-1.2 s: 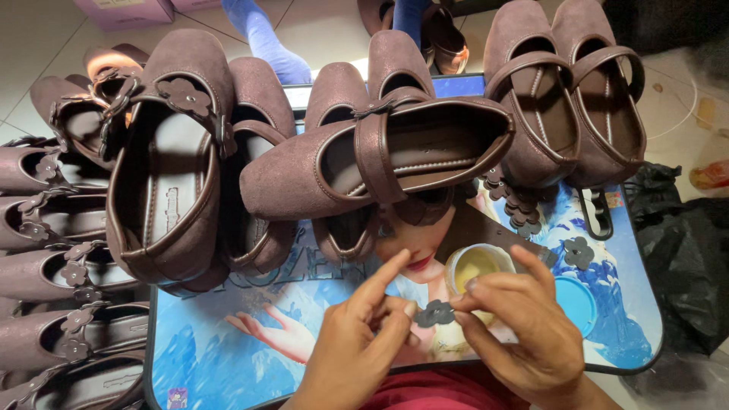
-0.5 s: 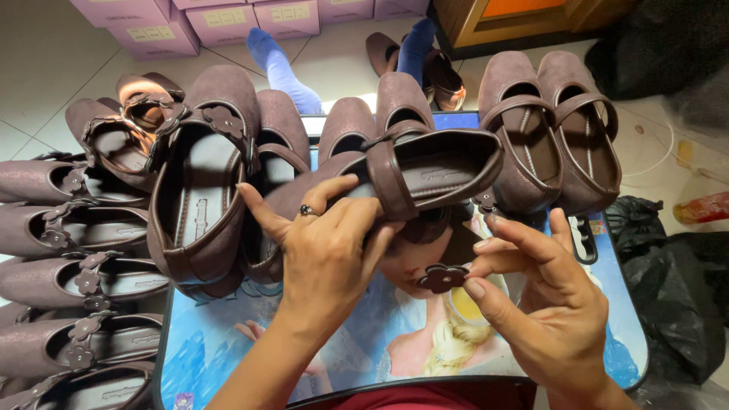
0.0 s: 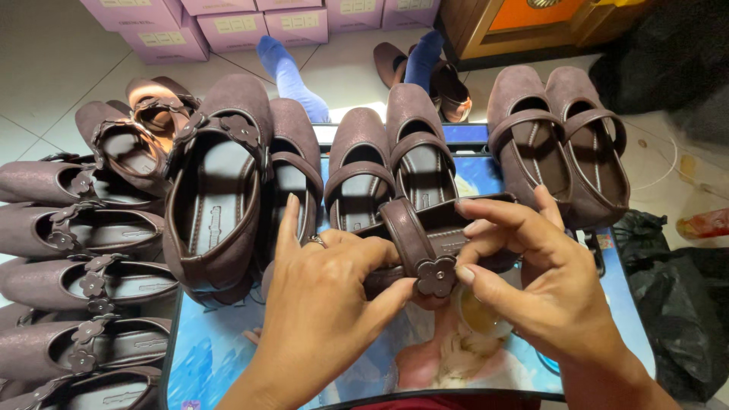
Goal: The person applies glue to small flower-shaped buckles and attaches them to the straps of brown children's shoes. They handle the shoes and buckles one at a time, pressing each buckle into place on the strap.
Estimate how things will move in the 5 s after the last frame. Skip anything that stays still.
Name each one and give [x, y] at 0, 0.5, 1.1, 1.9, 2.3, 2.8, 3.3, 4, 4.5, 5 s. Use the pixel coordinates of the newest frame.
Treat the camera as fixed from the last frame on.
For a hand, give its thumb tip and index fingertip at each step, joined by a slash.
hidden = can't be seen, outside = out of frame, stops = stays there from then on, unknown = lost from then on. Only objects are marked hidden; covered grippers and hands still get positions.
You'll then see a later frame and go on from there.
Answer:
brown strap shoe: [404, 241] [396, 233] [394, 235] [404, 269] [393, 271] [368, 225] [369, 228] [362, 223] stops
brown flower-shaped buckle: [436, 276] [417, 260] [411, 260] [427, 316] [413, 289] [398, 259] [395, 262] [394, 249] stops
brown flower-shaped buckle: hidden hidden hidden hidden hidden [532, 250] [533, 251] [503, 336] [435, 319] [428, 306]
left hand: [409, 286]/[389, 268] [422, 289]/[387, 265] [409, 274]/[385, 264] [426, 328]/[404, 313] [410, 311]/[393, 314] [401, 265]/[364, 263] [402, 268]/[358, 258] [490, 356]/[483, 315] [430, 325]/[430, 311] [419, 318]/[423, 296]
right hand: [465, 276]/[463, 212] [446, 259]/[438, 201] [435, 267]/[439, 191] [469, 315]/[495, 224] [585, 287]/[640, 226] [543, 272]/[548, 227] [547, 264]/[545, 228] [533, 344]/[598, 282] [465, 351]/[485, 302] [477, 366]/[500, 323]

